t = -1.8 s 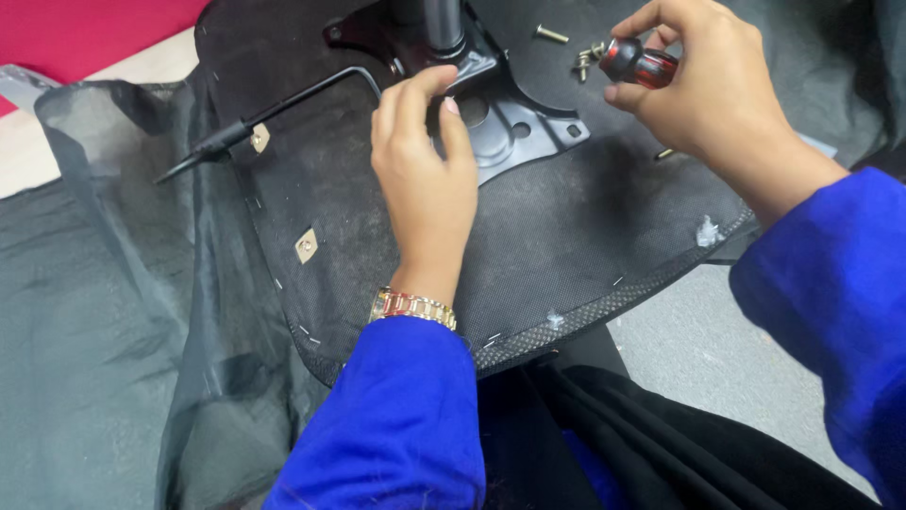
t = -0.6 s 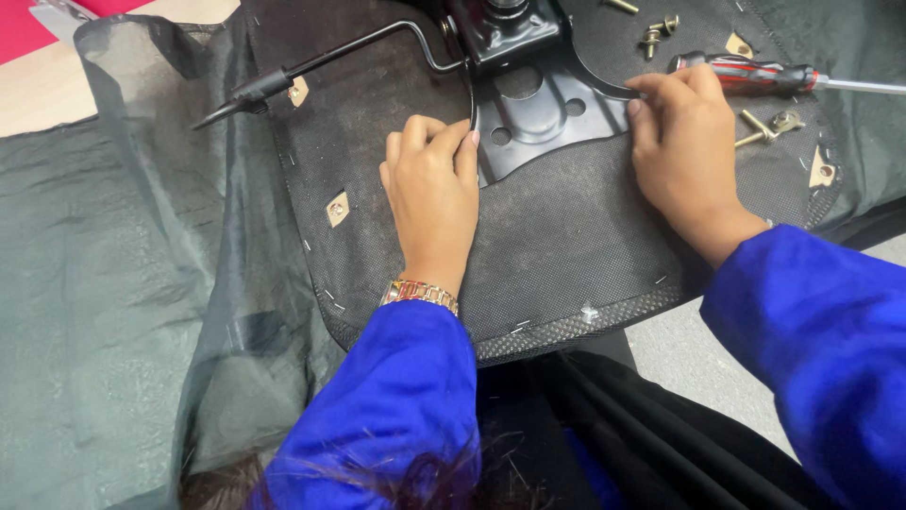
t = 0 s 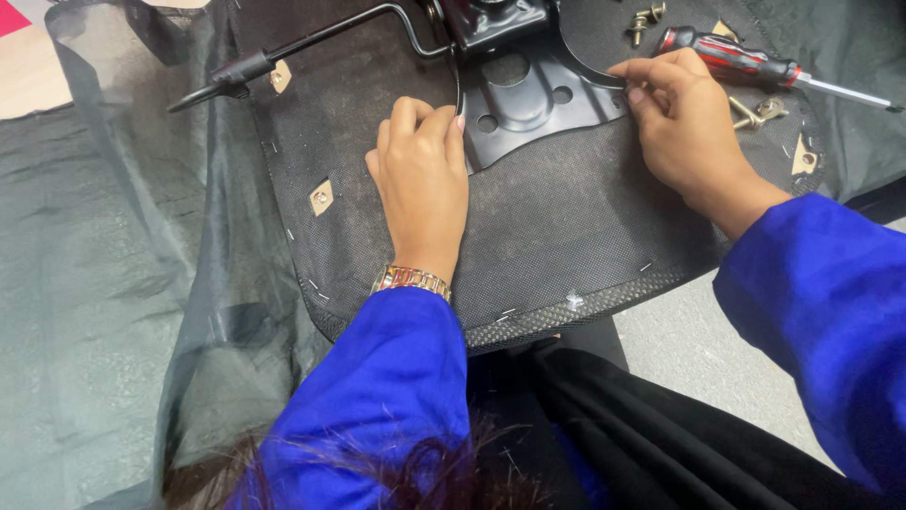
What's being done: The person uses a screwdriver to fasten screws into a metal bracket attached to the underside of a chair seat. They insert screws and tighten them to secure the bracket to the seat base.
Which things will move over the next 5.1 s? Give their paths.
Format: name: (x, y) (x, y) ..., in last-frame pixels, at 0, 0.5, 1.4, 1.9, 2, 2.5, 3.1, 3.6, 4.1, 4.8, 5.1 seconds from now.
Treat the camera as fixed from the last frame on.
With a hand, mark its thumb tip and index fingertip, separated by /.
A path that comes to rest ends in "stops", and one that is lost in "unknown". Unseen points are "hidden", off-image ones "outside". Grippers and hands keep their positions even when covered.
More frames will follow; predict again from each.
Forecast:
red and black screwdriver: (757, 65) (733, 59) (588, 53) (467, 48) (437, 47) (419, 52) (400, 4) (373, 22) outside outside outside
black metal chair bracket with lever and column: (510, 78) (511, 74) (484, 73) stops
left hand: (460, 121)/(456, 118) (455, 121)/(446, 117) (391, 114)/(400, 96) (438, 143)/(443, 129) (441, 145)/(444, 133) (442, 146)/(445, 136) (445, 152)/(445, 141) (432, 162)/(433, 143) (446, 159)/(441, 146) (446, 165)/(441, 155) (448, 167)/(443, 156)
right hand: (631, 95)/(614, 79) (718, 49)/(720, 25) unknown

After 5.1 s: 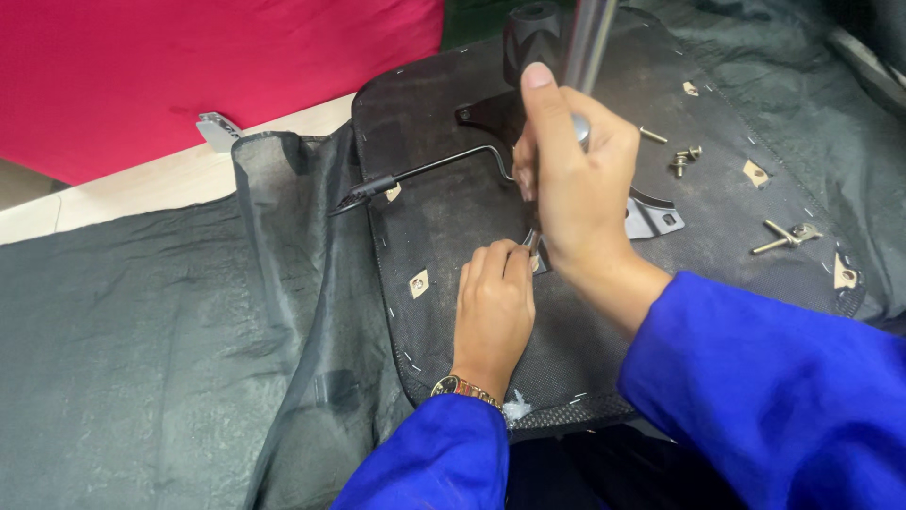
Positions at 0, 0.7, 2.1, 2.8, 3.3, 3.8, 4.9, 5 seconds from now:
red and black screwdriver: (566, 142) (529, 179) (531, 168) (657, 120) (763, 268) (761, 268) (597, 187) (593, 186)
black metal chair bracket with lever and column: (637, 213) (637, 213) (637, 213) (637, 213) (587, 197) (585, 194) (567, 207) (567, 207)
left hand: (532, 264)/(527, 255) (540, 259)/(527, 253) (542, 262)/(523, 254) (528, 252)/(521, 232) (531, 245)/(522, 252) (526, 243)/(520, 248) (540, 275)/(537, 250) (540, 274)/(536, 249)
right hand: (541, 83)/(534, 161) (491, 111)/(509, 110) (531, 140)/(530, 94) (650, 56)/(643, 57) (695, 217)/(688, 206) (681, 213)/(673, 201) (649, 82)/(643, 135) (642, 85)/(635, 135)

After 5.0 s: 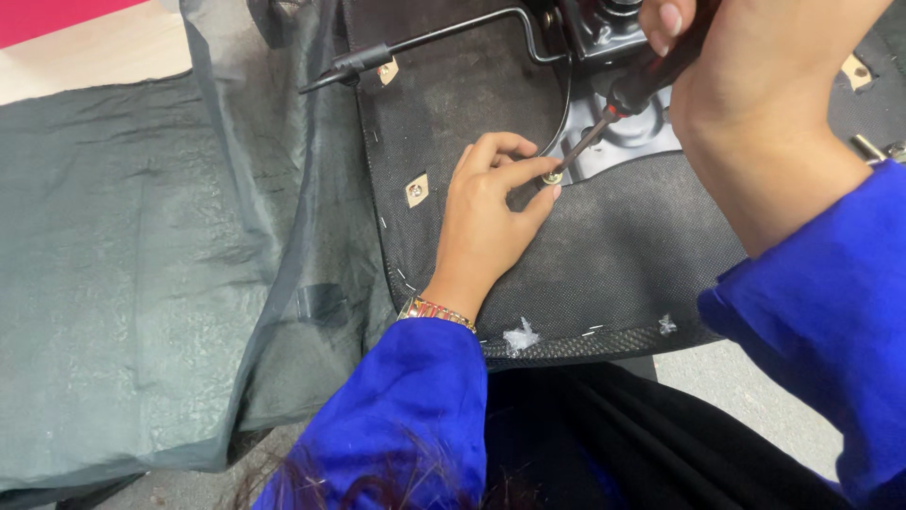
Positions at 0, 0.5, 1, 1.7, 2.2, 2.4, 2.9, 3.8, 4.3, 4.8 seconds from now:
red and black screwdriver: (644, 82) (584, 58) (578, 32) outside (594, 32) (591, 33) (588, 72) (615, 44) (832, 160) (792, 138)
black metal chair bracket with lever and column: (602, 99) (602, 99) (602, 99) (602, 99) (602, 99) (602, 99) (602, 99) (602, 99) (602, 99) (623, 94)
left hand: (556, 194)/(556, 164) (557, 191)/(551, 161) (556, 176)/(539, 164) (557, 181)/(542, 165) (555, 183)/(548, 156) (556, 188)/(546, 164) (555, 198)/(546, 163) (557, 196)/(547, 165) (554, 159)/(527, 144) (540, 158)/(532, 158)
right hand: outside/(721, 6) outside outside outside outside outside outside outside (784, 20)/(807, 4) (735, 134)/(748, 123)

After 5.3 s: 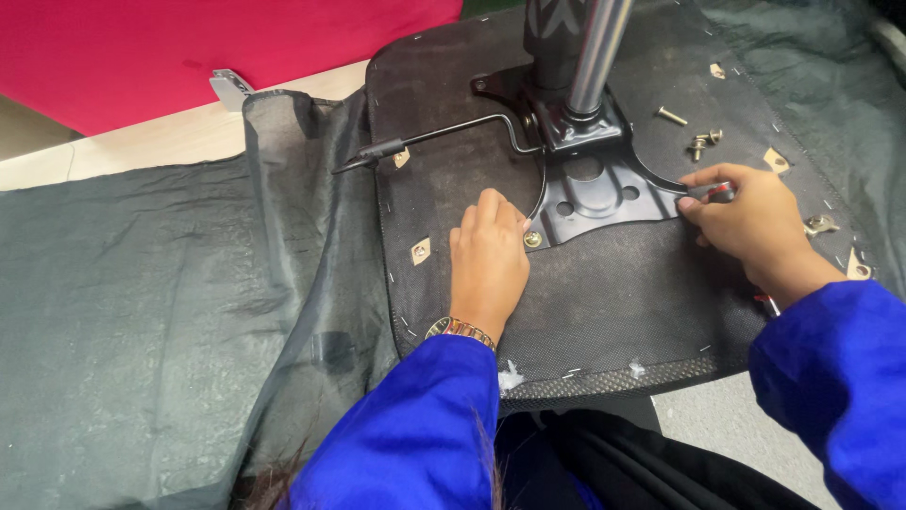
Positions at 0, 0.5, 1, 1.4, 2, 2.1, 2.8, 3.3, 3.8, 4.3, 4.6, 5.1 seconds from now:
red and black screwdriver: (736, 234) (748, 265) (760, 269) (769, 286) (754, 267) (756, 267) (757, 269) (754, 273) (753, 270) (752, 274) (753, 275) (760, 261)

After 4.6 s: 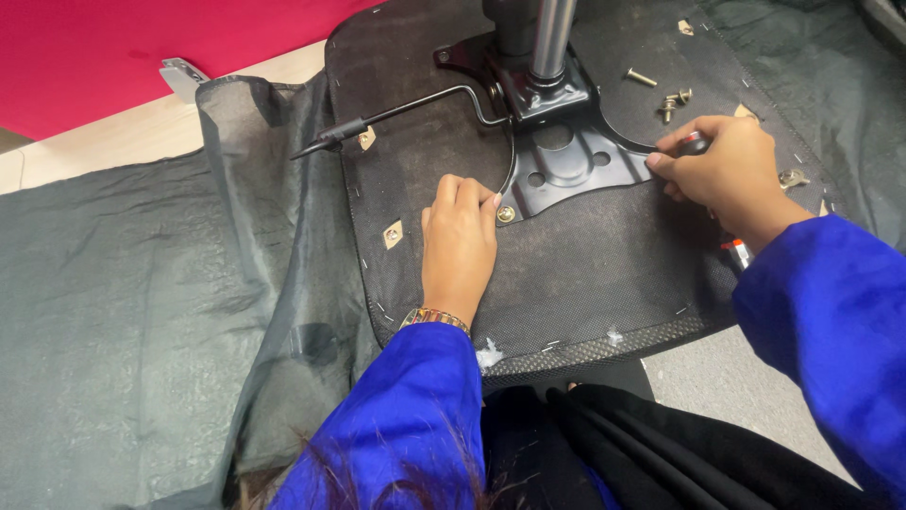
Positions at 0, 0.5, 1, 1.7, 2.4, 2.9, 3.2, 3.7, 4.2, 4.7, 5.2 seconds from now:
red and black screwdriver: (729, 238) (736, 223) (735, 220) (740, 223) (759, 180) (749, 179) (721, 204) (734, 225) (740, 222) (747, 226) (752, 235)
short brass screw: (668, 109) (668, 109) (668, 109) (668, 109) (668, 109) (677, 117) (662, 164) (659, 160) (672, 152) (666, 148) (663, 153)
left hand: (496, 198)/(489, 203) (499, 199)/(493, 203) (499, 197)/(493, 203) (499, 194)/(494, 199) (485, 186)/(483, 185) (491, 187)/(487, 188) (499, 180)/(495, 181) (658, 165)/(661, 147) (641, 176)/(657, 160) (639, 197)/(643, 157) (646, 200)/(644, 158)
right hand: (655, 163)/(664, 154) (655, 157)/(661, 157) (655, 157)/(660, 157) (657, 157)/(665, 159) (688, 88)/(700, 96) (682, 111)/(693, 105) (677, 134)/(680, 133) (659, 173)/(668, 159) (690, 141)/(684, 143) (689, 139)/(678, 143) (668, 146)/(669, 150)

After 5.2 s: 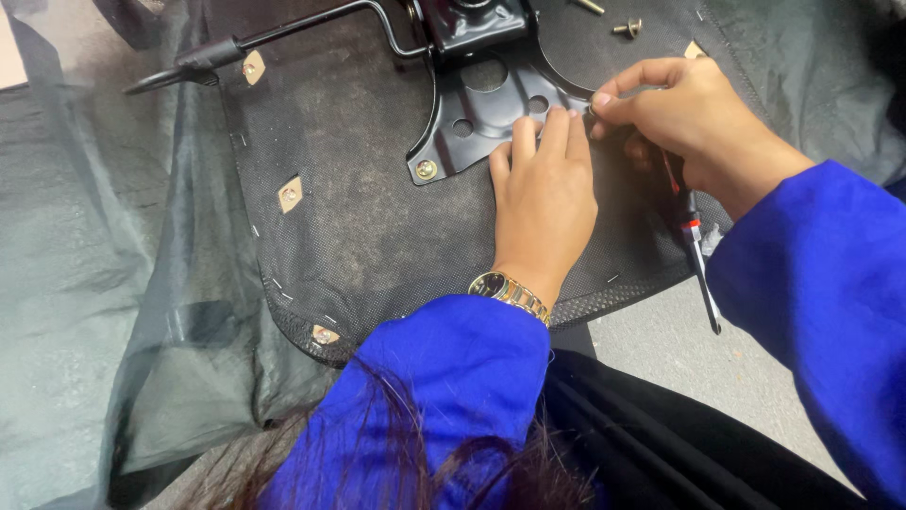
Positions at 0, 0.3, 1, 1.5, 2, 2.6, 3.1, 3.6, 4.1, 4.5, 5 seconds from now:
red and black screwdriver: (684, 201) (698, 190) (750, 1) outside outside outside outside outside outside outside outside
short brass screw: (595, 109) (600, 119) (583, 120) (584, 122) (584, 121) (580, 127) (580, 128) (583, 123) (580, 126) (560, 118) (560, 118)
left hand: (576, 165)/(573, 115) (593, 154)/(583, 113) (602, 123)/(589, 114) (603, 124)/(590, 110) (603, 122)/(590, 107) (605, 125)/(585, 118) (605, 129)/(588, 117) (603, 130)/(596, 114) (601, 133)/(591, 110) (546, 126)/(562, 92) (615, 38)/outside
right hand: (600, 101)/(602, 106) (644, 60)/(685, 78) outside outside outside outside outside outside outside outside outside

